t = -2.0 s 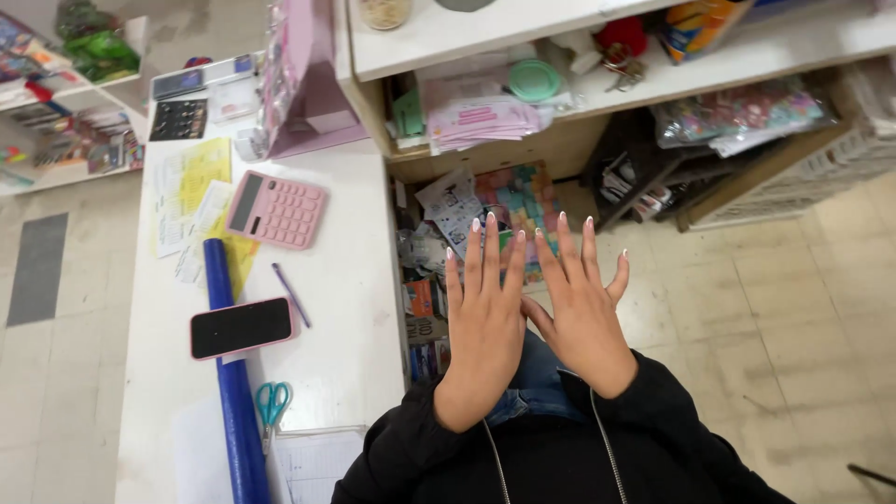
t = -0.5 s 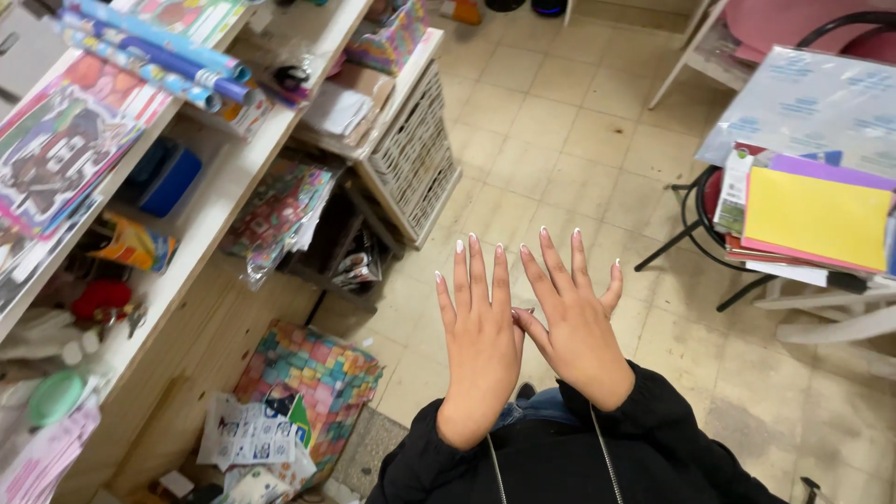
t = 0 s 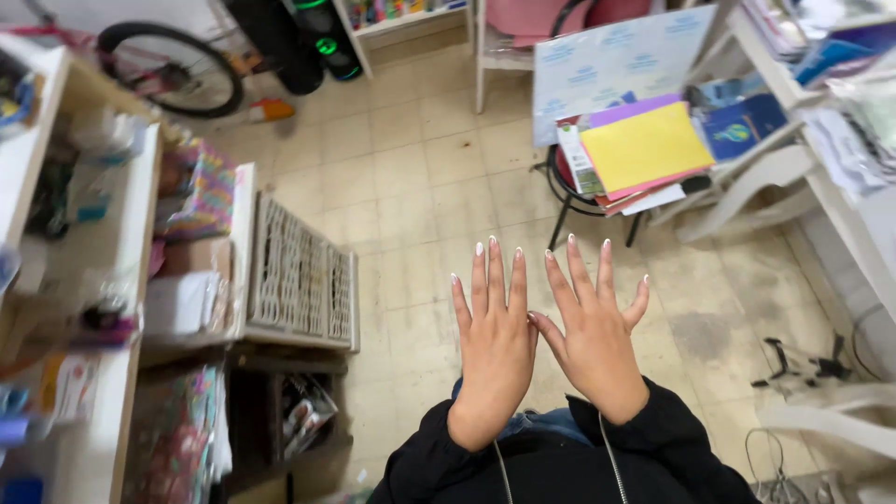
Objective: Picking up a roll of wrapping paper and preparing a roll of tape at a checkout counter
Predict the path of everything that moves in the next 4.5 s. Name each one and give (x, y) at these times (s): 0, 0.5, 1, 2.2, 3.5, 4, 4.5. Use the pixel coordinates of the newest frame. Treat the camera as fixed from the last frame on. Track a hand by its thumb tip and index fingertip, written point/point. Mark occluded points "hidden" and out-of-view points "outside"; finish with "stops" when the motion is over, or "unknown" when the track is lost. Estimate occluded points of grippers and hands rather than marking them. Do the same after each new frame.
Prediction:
left hand: (524, 314)/(521, 252) (653, 320)/(714, 248) (625, 495)/(738, 502) outside outside unknown
right hand: (530, 314)/(545, 257) (680, 338)/(775, 332) outside outside outside unknown

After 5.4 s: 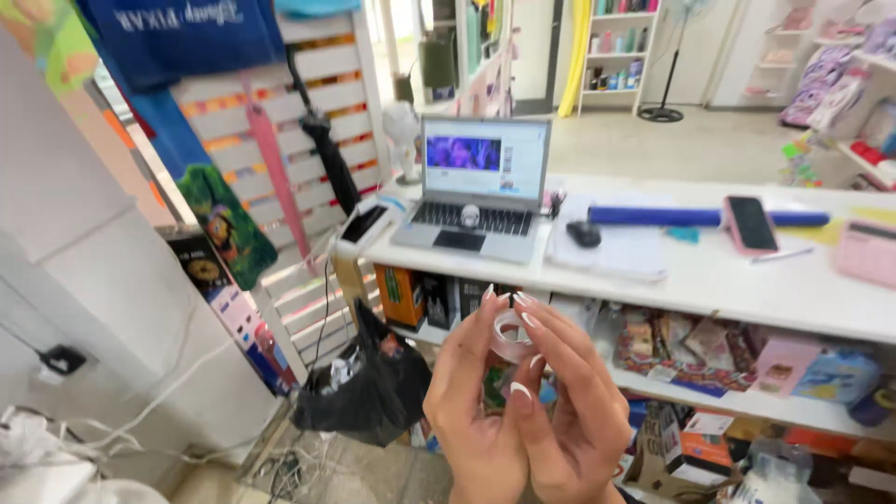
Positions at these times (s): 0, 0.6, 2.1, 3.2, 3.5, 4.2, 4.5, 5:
small roll of clear tape: (512, 336) outside (662, 59) (659, 83) (660, 83) (670, 83) stops
left hand: (522, 363)/(492, 307) outside (652, 64)/(658, 55) (663, 82)/(668, 76) (666, 73)/(653, 67) (671, 83)/(664, 63) (669, 79)/(672, 68) (670, 80)/(665, 62)
right hand: (528, 392)/(528, 330) outside (662, 66)/(660, 70) (673, 93)/(661, 96) (671, 93)/(659, 98) (678, 91)/(665, 97) (679, 93)/(667, 102) (675, 98)/(666, 101)

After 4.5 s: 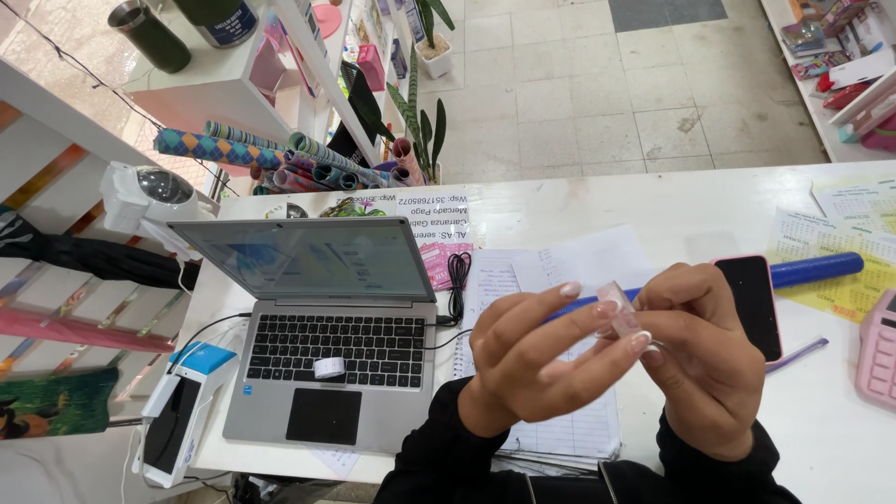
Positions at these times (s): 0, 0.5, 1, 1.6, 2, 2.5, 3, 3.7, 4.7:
left hand: (626, 321)/(636, 336) (630, 326)/(616, 291) (640, 328)/(617, 283) (640, 324)/(612, 284) (632, 308)/(618, 282) (630, 316)/(626, 288) (632, 317)/(607, 273) (625, 316)/(607, 276) (621, 305)/(632, 294)
right hand: (650, 346)/(622, 327) (640, 353)/(619, 336) (652, 347)/(628, 331) (652, 352)/(629, 332) (660, 335)/(626, 310) (653, 337)/(621, 329) (633, 330)/(601, 312) (631, 339)/(608, 327) (654, 335)/(617, 328)

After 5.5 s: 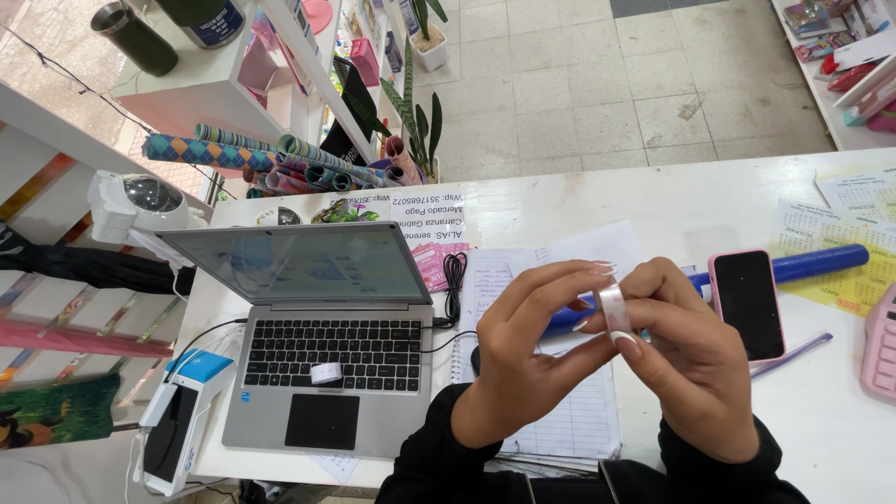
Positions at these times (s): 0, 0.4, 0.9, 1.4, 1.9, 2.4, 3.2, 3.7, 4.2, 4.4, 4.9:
small roll of clear tape: (613, 311) (636, 343) (608, 307) (608, 316) (608, 320) (609, 325) (608, 314) (592, 305) (594, 304) (590, 302) (590, 295)
left hand: (626, 327)/(601, 278) (637, 332)/(635, 314) (623, 327)/(599, 276) (622, 328)/(601, 288) (622, 342)/(579, 296) (607, 327)/(578, 309) (612, 352)/(577, 294) (603, 338)/(563, 294) (610, 343)/(567, 276) (609, 336)/(568, 274) (606, 327)/(527, 250)
right hand: (623, 337)/(587, 328) (649, 335)/(616, 361) (624, 339)/(576, 319) (606, 342)/(639, 296) (612, 349)/(621, 319) (601, 347)/(635, 319) (612, 342)/(644, 334) (604, 320)/(608, 296) (603, 327)/(623, 327) (599, 327)/(617, 323) (604, 313)/(614, 309)

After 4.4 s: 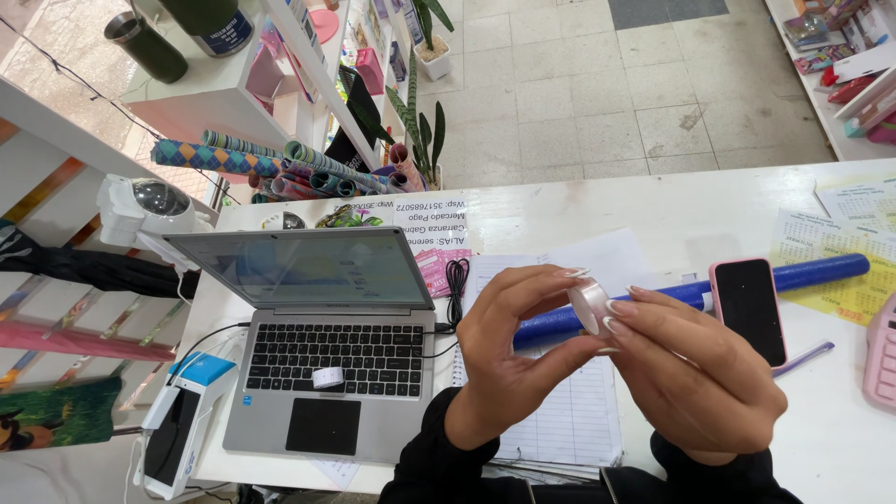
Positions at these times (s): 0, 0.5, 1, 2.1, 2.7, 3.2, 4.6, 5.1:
small roll of clear tape: (591, 307) (591, 299) (594, 302) (607, 314) (604, 312) (607, 314) (598, 313) (599, 312)
left hand: (610, 340)/(570, 278) (607, 331)/(530, 254) (609, 327)/(568, 290) (610, 342)/(599, 283) (615, 339)/(599, 283) (618, 345)/(602, 286) (609, 345)/(570, 276) (606, 342)/(579, 274)
right hand: (600, 331)/(617, 327) (605, 317)/(615, 313) (604, 322)/(621, 323) (601, 339)/(633, 340) (609, 326)/(626, 322) (619, 334)/(629, 342) (620, 334)/(623, 337) (628, 336)/(618, 347)

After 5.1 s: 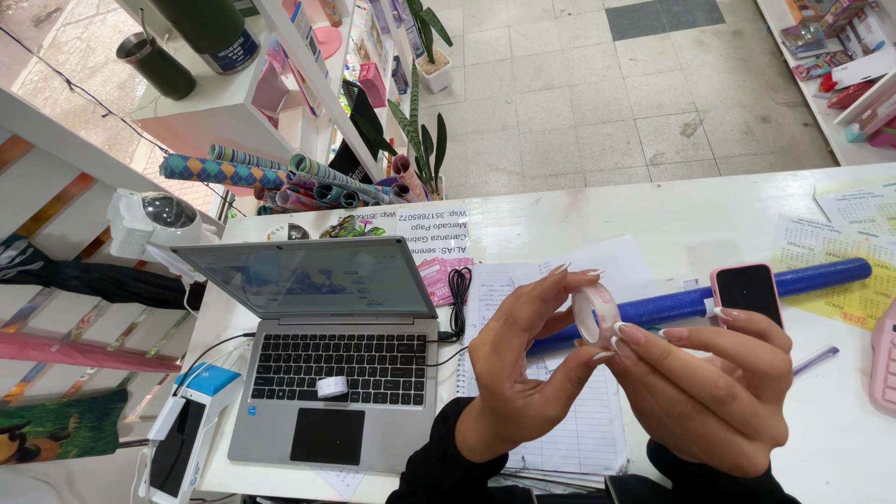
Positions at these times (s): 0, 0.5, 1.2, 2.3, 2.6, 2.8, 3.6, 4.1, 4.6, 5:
left hand: (602, 344)/(574, 278) (602, 330)/(572, 279) (593, 330)/(563, 280) (591, 333)/(562, 288) (590, 331)/(564, 289) (595, 328)/(568, 285) (606, 336)/(578, 277) (608, 336)/(586, 287) stops
right hand: (624, 339)/(615, 350) (620, 325)/(613, 334) (618, 331)/(611, 338) (618, 332)/(612, 338) (617, 333)/(614, 338) (614, 332)/(628, 330) (603, 334)/(619, 336) (612, 326)/(626, 331) (611, 329)/(636, 326) (606, 334)/(632, 330)

